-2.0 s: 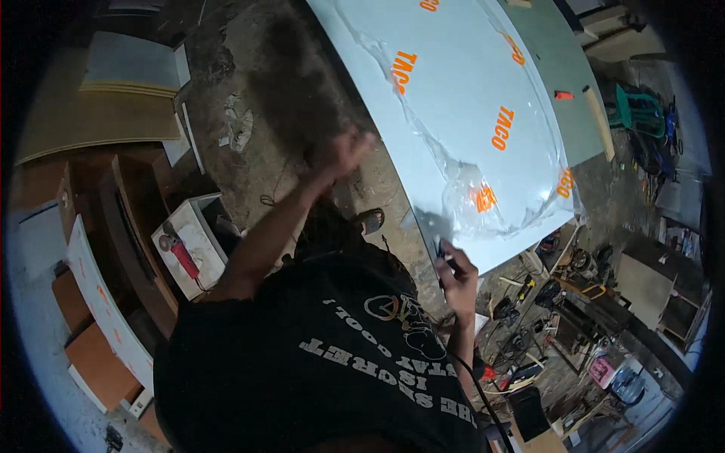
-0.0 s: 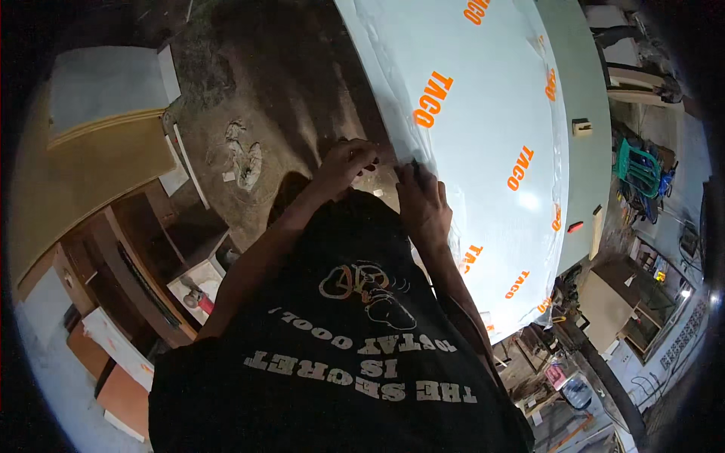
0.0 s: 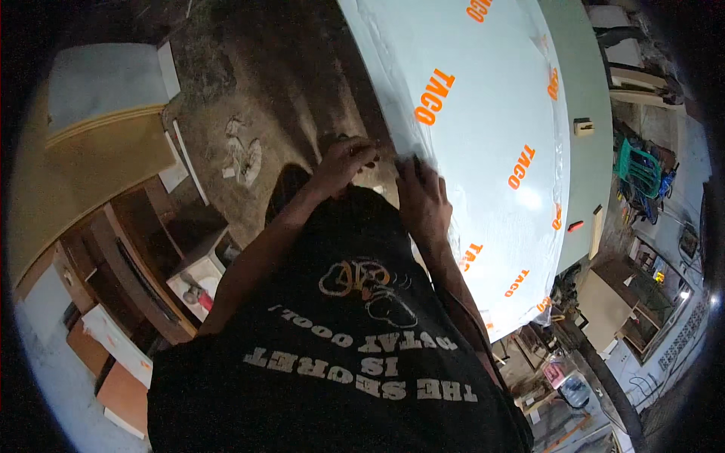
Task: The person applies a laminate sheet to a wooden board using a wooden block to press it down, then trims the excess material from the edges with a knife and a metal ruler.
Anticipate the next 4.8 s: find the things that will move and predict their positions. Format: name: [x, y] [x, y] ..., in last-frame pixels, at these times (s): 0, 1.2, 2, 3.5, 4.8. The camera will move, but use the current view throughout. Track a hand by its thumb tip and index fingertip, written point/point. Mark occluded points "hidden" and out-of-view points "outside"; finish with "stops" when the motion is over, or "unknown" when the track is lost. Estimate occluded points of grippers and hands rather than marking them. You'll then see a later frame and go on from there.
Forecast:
metal plane blade with black grip: [418, 168] [406, 141] [404, 130] [373, 24] outside
left hand: [372, 149]/[376, 148] [366, 129]/[369, 123] [352, 128]/[358, 128] [326, 83]/[331, 84] [259, 36]/[266, 41]
right hand: [403, 184]/[407, 162] [392, 158]/[394, 136] [389, 148]/[391, 127] [355, 40]/[362, 26] outside

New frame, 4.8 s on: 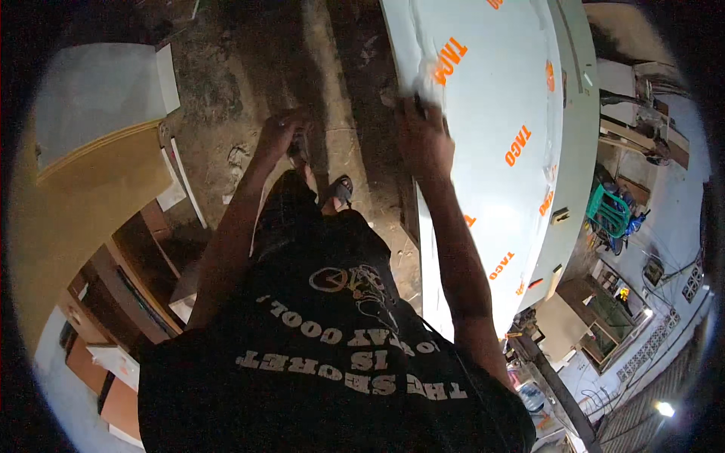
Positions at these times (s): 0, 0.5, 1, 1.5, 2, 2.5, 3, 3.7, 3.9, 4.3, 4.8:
metal plane blade with black grip: [419, 104] [422, 84] [423, 48] [410, 11] outside outside outside outside outside outside outside
left hand: [301, 112]/[304, 112] [276, 112]/[282, 111] [237, 149]/[240, 144] [230, 180]/[231, 177] [226, 121]/[229, 122] [222, 64]/[232, 64] [216, 53]/[224, 52] [220, 20]/[224, 19] [219, 23]/[221, 23] [219, 36]/[223, 35] [219, 26]/[221, 26]
right hand: [402, 119]/[409, 99] [410, 98]/[418, 76] [405, 64]/[411, 46] [398, 32]/[403, 21] [386, 6]/outside outside outside outside outside outside outside

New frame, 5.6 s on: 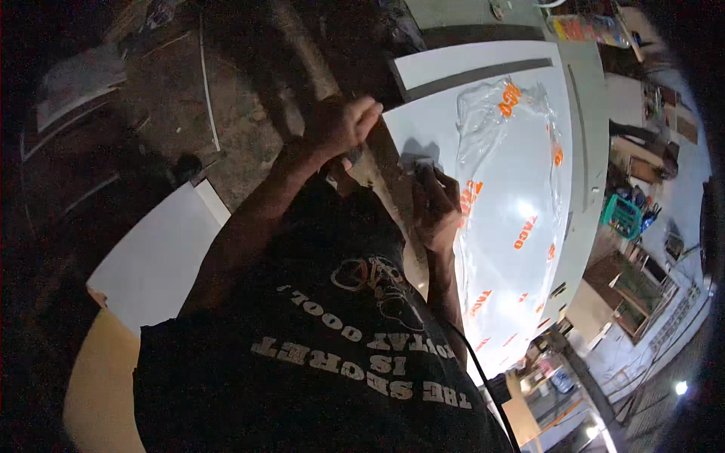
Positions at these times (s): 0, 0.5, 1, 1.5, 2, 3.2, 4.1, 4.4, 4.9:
metal plane blade with black grip: [424, 172] [389, 133] [384, 135] [432, 171] [342, 231] [285, 278] hidden hidden hidden
left hand: [378, 112]/[368, 112] [352, 132]/[357, 133] [340, 94]/[341, 94] [371, 102]/[366, 111] [341, 150]/[333, 144] [408, 212]/[446, 222] [454, 345]/[469, 349] [460, 352]/[468, 358] [462, 367]/[469, 372]
right hand: [418, 187]/[425, 164] [376, 148]/[387, 127] [365, 143]/[380, 124] [420, 171]/[439, 166] [331, 230]/[343, 230] [283, 279]/[284, 277] [286, 309]/[281, 304] [324, 331]/[320, 327] [354, 351]/[350, 348]

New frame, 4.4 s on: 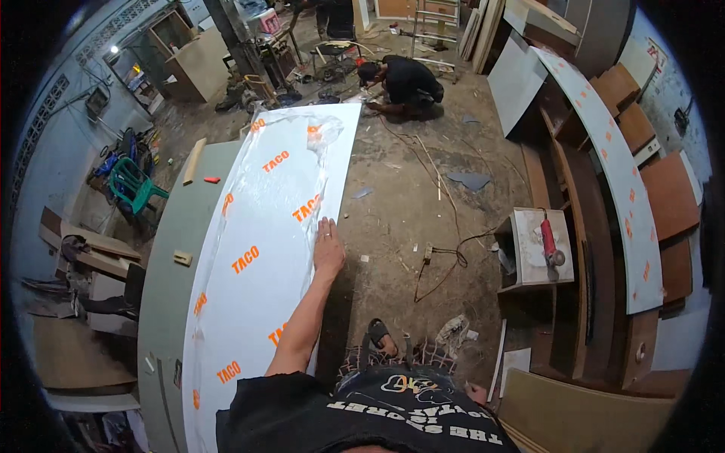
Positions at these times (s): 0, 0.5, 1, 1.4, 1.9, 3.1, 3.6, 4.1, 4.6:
metal plane blade with black grip: hidden hidden [492, 223] [478, 182] [459, 140] [416, 100] [383, 92] [308, 108] [280, 103]
left hand: [338, 243]/[330, 221] [354, 173]/[347, 154] [364, 122]/[356, 107] [379, 103]/[371, 95] [324, 116]/[310, 111] [350, 122]/[337, 125] [377, 84]/[375, 96] [313, 101]/[318, 105] [285, 98]/[290, 102]
right hand: [470, 386]/[470, 390] [478, 304]/[479, 309] [489, 222]/[492, 223] [483, 224]/[484, 233] [458, 138]/[461, 141] [415, 99]/[416, 102] [377, 90]/[374, 95] [358, 91]/[350, 95] [292, 96]/[276, 97]

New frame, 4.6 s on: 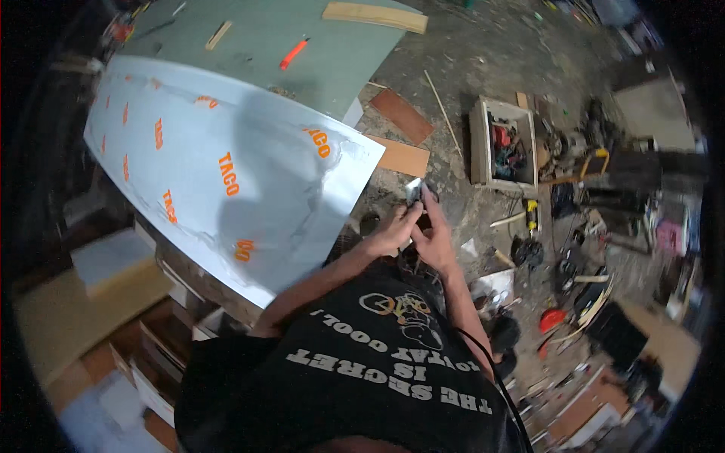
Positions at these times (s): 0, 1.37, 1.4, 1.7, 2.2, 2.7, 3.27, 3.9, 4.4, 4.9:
metal plane blade with black grip: [415, 191] [392, 19] [391, 23] [387, 26] [393, 14] outside outside outside outside outside
long wooden block: [375, 17] [357, 11] [356, 12] [359, 15] [361, 9] outside outside outside outside outside
orange utility knife: [293, 53] [293, 53] [293, 53] [293, 53] [292, 49] [282, 61] [299, 23] [251, 45] hidden hidden
small wooden block: [217, 35] [217, 35] [217, 35] [217, 35] [217, 35] [217, 35] [217, 35] [217, 35] [209, 39] [175, 25]
left hand: [418, 206]/[424, 210] [396, 141]/[403, 143] [398, 133]/[405, 135] [344, 84]/[332, 84] [295, 63]/[279, 68] [295, 74]/[285, 82] [316, 31]/[315, 35] [261, 49]/[272, 56] [218, 44]/[217, 58] [184, 28]/[182, 38]
right hand: [411, 222]/[426, 189] [396, 31]/[392, 14] [396, 30]/[389, 12] [399, 39]/[386, 19] [405, 25]/[382, 7] outside outside outside outside outside

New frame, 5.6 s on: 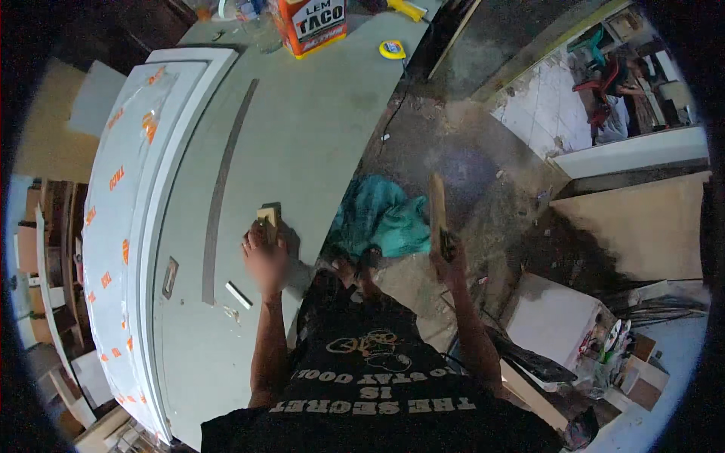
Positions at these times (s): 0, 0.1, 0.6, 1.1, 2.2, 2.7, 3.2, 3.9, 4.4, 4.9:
metal plane blade with black grip: [447, 245] [447, 260] [444, 204] [425, 52] [356, 65] [209, 203] [246, 221] [298, 240] [471, 104] [424, 24]
long wooden block: [437, 221] [438, 238] [428, 178] [400, 48] [382, 33] stops
small wooden block: [267, 220] [266, 219] [278, 162] [338, 68] [348, 50] stops
short white strip: [239, 296] [239, 296] [239, 296] [239, 296] [240, 306] [207, 319] [179, 281] [181, 301] [236, 234] [361, 29]
long dark sandpaper strip: [224, 181] [224, 181] [224, 181] [224, 181] [224, 181] [224, 181] [251, 217] [304, 237] [422, 97] [389, 24]
slotted metal plate: [170, 277] [170, 277] [170, 277] [170, 277] [170, 277] [170, 277] [182, 279] [175, 290] [231, 219] [347, 20]
left hand: [281, 238]/[255, 226] [277, 239]/[251, 227] [291, 186]/[268, 168] [344, 85]/[332, 78] [251, 308]/[238, 319] [214, 326]/[214, 326] [184, 291]/[180, 286] [189, 302]/[183, 303] [248, 240]/[242, 232] [380, 34]/[371, 38]
right hand: [431, 252]/[445, 233] [432, 264]/[445, 247] [428, 214]/[447, 192] [424, 69]/[418, 43] [356, 75]/[345, 69] [216, 207]/[203, 197] [256, 220]/[244, 207] [313, 241]/[301, 233] [464, 114]/[464, 103] [414, 26]/[410, 25]

